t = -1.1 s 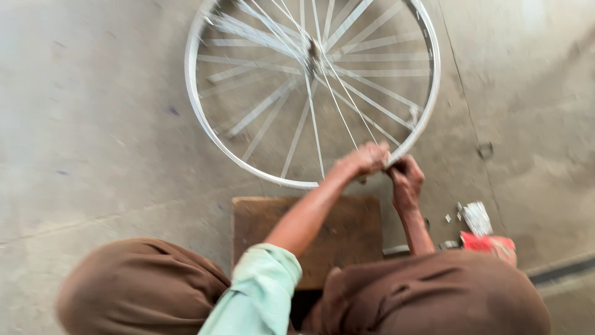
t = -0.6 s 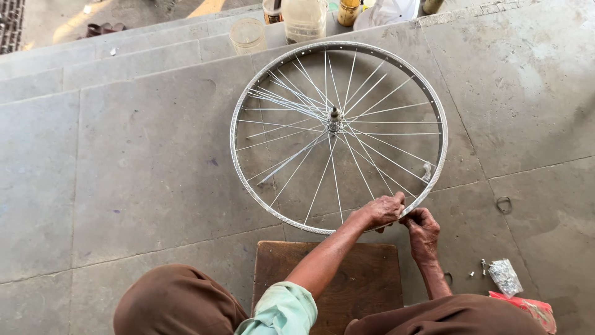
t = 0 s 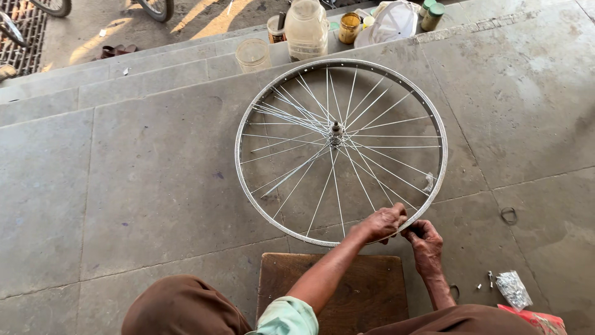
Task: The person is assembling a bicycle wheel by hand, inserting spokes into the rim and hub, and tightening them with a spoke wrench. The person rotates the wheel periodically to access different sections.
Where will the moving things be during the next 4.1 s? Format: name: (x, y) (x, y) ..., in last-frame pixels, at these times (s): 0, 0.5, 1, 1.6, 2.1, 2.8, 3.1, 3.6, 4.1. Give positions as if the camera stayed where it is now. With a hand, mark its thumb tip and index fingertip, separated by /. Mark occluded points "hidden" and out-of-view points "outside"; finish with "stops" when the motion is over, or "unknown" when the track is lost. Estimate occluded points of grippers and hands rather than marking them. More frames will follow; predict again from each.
thin metal spoke: (295, 171) (295, 171) (295, 171) (295, 171) (318, 164) (369, 178) (371, 177) (372, 181) (363, 182)
thin metal spoke: hidden hidden hidden hidden hidden (302, 144) (301, 145) (305, 151) (349, 183)
left hand: (407, 216)/(402, 220) (405, 219)/(399, 220) (407, 219)/(400, 220) (406, 216)/(406, 212) (324, 156)/(321, 155) (347, 180)/(351, 179) (314, 143)/(315, 135) (325, 139)/(331, 134) (348, 181)/(349, 184)
right hand: (406, 230)/(408, 227) (410, 231)/(412, 224) (415, 229)/(414, 222) (417, 222)/(420, 220) (419, 224)/(423, 226) (376, 211)/(370, 209) (381, 224)/(380, 214) (383, 228)/(382, 219) (360, 221)/(358, 219)

